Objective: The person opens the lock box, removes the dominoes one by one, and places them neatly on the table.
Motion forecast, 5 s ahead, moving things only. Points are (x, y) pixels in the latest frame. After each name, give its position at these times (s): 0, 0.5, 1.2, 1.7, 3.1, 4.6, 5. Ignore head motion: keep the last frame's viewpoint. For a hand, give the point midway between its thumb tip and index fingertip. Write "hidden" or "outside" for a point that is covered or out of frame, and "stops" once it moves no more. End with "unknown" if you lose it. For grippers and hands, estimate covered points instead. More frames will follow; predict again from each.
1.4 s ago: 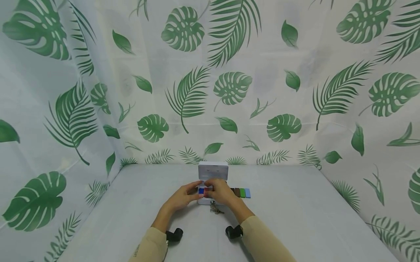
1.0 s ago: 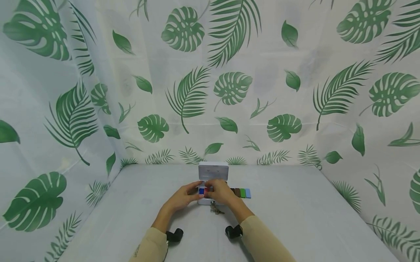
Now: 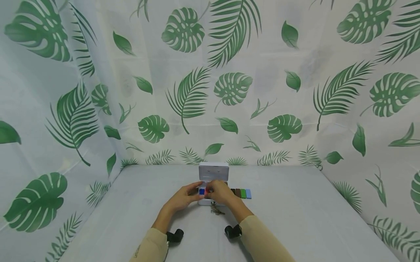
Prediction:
pink domino: (207, 191) (206, 191) (206, 191) (206, 190) (210, 184) (223, 180) (227, 180)
right hand: (213, 194) (212, 194) (212, 194) (212, 190) (215, 183) (229, 180) (233, 181)

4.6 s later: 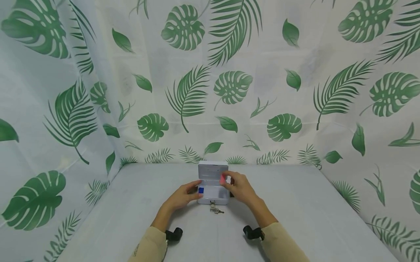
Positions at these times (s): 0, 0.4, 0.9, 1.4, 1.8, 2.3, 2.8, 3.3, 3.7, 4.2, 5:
pink domino: (222, 179) (227, 179) (234, 179) (238, 179) (241, 179) (243, 180) (246, 181) (249, 184) (251, 186) (252, 188) (253, 191)
right hand: (228, 179) (232, 180) (239, 178) (243, 178) (245, 179) (248, 180) (251, 181) (255, 183) (256, 185) (258, 187) (258, 190)

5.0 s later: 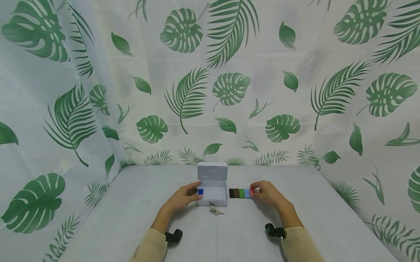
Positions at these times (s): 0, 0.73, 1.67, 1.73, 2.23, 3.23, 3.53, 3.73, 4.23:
right hand: (258, 191) (257, 193) (258, 194) (258, 194) (256, 190) (246, 183) (243, 181) (241, 181) (232, 183)

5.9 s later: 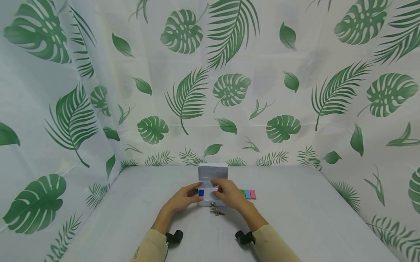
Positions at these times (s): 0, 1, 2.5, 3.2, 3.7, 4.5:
right hand: (218, 187) (214, 187) (210, 189) (210, 191) (209, 191) (208, 194)

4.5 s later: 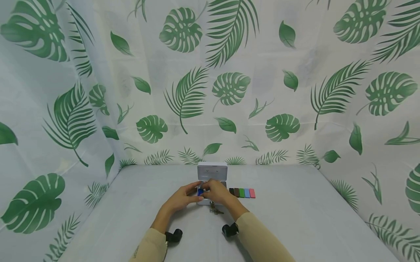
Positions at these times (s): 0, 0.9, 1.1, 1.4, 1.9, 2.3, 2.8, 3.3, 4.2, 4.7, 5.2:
dark blue domino: (201, 192) (203, 192) (203, 192) (203, 192) (203, 191) (204, 191) (203, 189) (204, 187) (206, 182) (212, 181) (217, 182)
right hand: (207, 193) (209, 193) (209, 193) (209, 193) (209, 193) (209, 193) (209, 190) (211, 187) (213, 182) (219, 181) (224, 182)

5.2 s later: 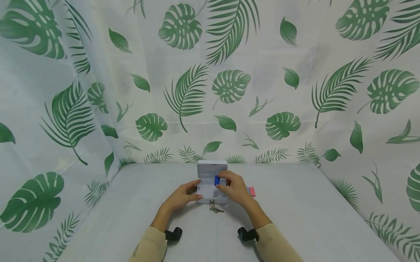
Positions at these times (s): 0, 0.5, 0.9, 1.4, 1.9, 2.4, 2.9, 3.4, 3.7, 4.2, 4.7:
dark blue domino: (217, 180) (222, 179) (225, 179) (231, 179) (236, 179) (242, 181) (244, 181) (246, 183) (250, 183) (255, 184) (257, 188)
right hand: (223, 180) (228, 179) (231, 179) (238, 178) (243, 179) (248, 180) (251, 182) (252, 183) (256, 183) (261, 185) (263, 188)

